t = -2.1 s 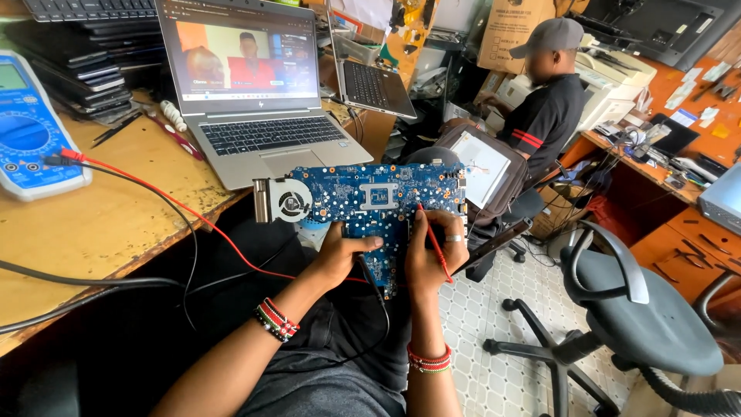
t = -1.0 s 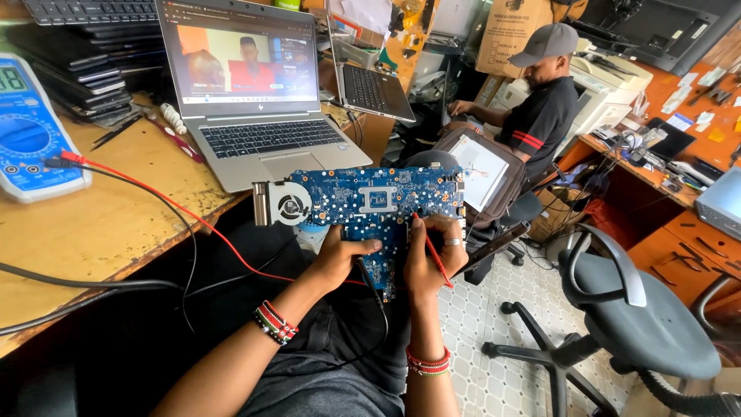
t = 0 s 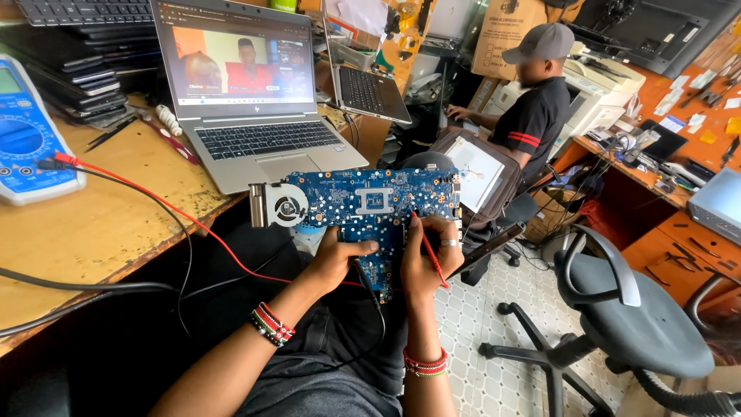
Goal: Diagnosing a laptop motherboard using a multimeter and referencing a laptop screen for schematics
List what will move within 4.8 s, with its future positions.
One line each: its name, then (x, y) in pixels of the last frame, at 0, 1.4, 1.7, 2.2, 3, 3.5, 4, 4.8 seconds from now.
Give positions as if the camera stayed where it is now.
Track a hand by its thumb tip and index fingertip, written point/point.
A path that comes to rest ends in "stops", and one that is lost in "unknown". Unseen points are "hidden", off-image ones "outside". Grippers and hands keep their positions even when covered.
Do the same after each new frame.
right hand: (418, 217)/(419, 227) (425, 215)/(426, 222) (422, 212)/(424, 213) (426, 225)/(425, 231) (423, 217)/(423, 219) (428, 227)/(424, 228) (427, 216)/(428, 220) (425, 221)/(426, 226)

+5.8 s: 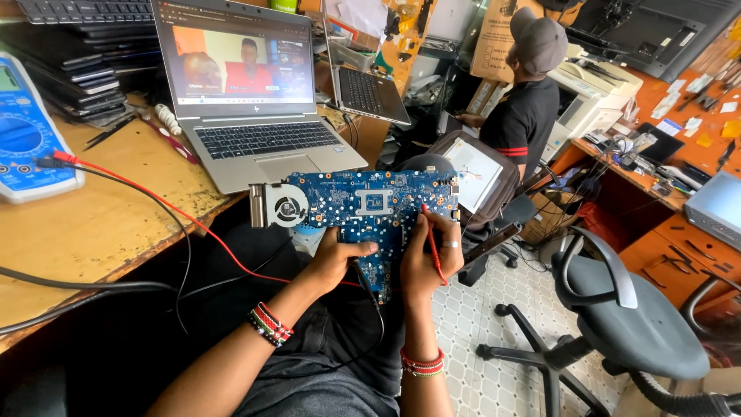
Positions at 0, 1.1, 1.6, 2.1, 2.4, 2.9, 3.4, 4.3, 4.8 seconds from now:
left hand: (386, 247)/(377, 224) (387, 247)/(378, 224) (387, 246)/(378, 224) (386, 247)/(379, 224) (387, 247)/(378, 227) (388, 247)/(376, 228) (385, 247)/(374, 230) (385, 247)/(372, 236) (385, 251)/(376, 240)
right hand: (425, 215)/(425, 218) (418, 217)/(419, 222) (419, 218)/(418, 223) (422, 216)/(422, 217) (421, 212)/(424, 209) (420, 212)/(422, 207) (426, 214)/(426, 211) (435, 215)/(438, 208) (434, 217)/(437, 208)

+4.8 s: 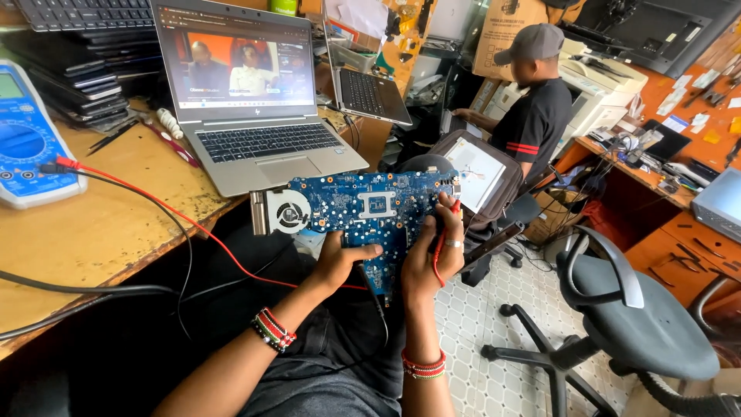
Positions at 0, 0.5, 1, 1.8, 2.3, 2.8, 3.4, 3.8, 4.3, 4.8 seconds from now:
red multimeter probe: (442, 237) (438, 232) (443, 231) (438, 222) stops
black multimeter probe: (367, 280) (380, 291) (376, 292) (379, 284) (375, 278) stops
left hand: (386, 251)/(377, 240) (398, 254)/(389, 230) (397, 259)/(374, 260) (374, 218)/(358, 199) (363, 167)/(359, 157) (358, 165)/(355, 149) stops
right hand: (434, 216)/(437, 207) (415, 213)/(428, 206) (433, 215)/(440, 200) (417, 205)/(432, 192) (416, 207)/(430, 193) stops

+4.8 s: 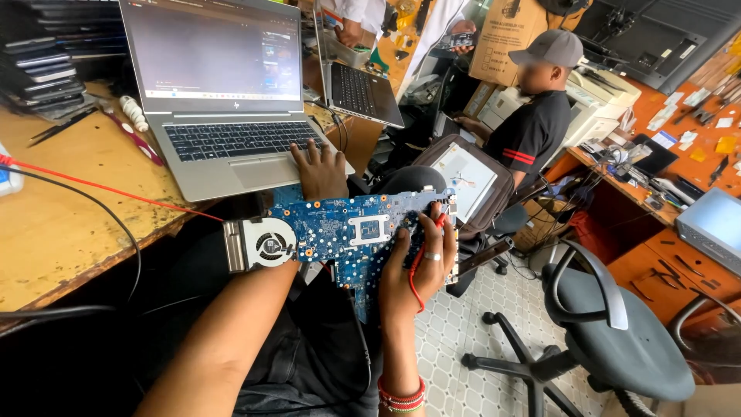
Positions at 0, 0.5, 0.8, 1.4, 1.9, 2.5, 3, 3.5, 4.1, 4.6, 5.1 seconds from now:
left hand: (347, 173)/(339, 154) (347, 173)/(339, 153) (347, 173)/(339, 153) (347, 174)/(339, 152) (298, 180)/(280, 154) (283, 188)/(263, 159) (273, 185)/(262, 162) (277, 186)/(268, 164) (279, 188)/(270, 165) (278, 188)/(271, 165) (275, 186)/(276, 161)
right hand: (405, 229)/(418, 218) (405, 229)/(418, 218) (405, 229)/(419, 218) (405, 229)/(418, 219) (405, 227)/(420, 216) (404, 226)/(418, 214) (405, 226)/(419, 214) (402, 225)/(424, 213) (403, 227)/(434, 218) stops

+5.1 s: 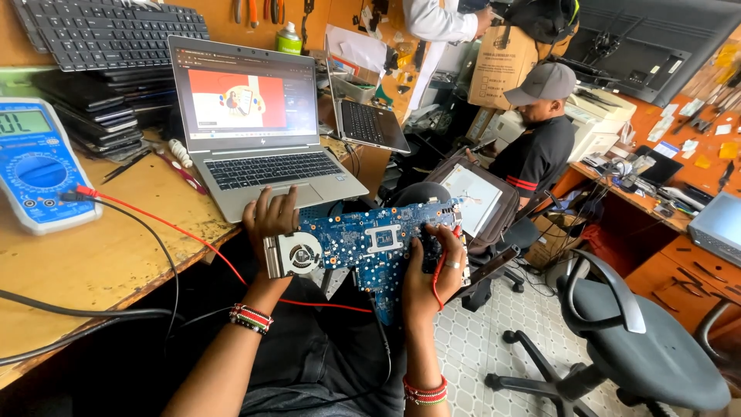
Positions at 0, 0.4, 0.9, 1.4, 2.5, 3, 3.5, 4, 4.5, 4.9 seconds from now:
red multimeter probe: (445, 255) (444, 253) (444, 253) (444, 252) (444, 260) (447, 262) (446, 271) (447, 265) (452, 247) (449, 267)
left hand: (296, 209)/(296, 188) (299, 209)/(292, 189) (298, 211)/(295, 191) (298, 212)/(296, 190) (296, 212)/(295, 190) (264, 206)/(265, 177) (179, 109)/(127, 52) unknown
right hand: (415, 239)/(439, 229) (415, 239)/(438, 229) (415, 238)/(437, 228) (415, 239)/(438, 229) (419, 242)/(436, 233) (421, 244)/(440, 234) (425, 252)/(438, 242) (419, 253)/(437, 239) (416, 247)/(432, 233) (423, 252)/(440, 238)

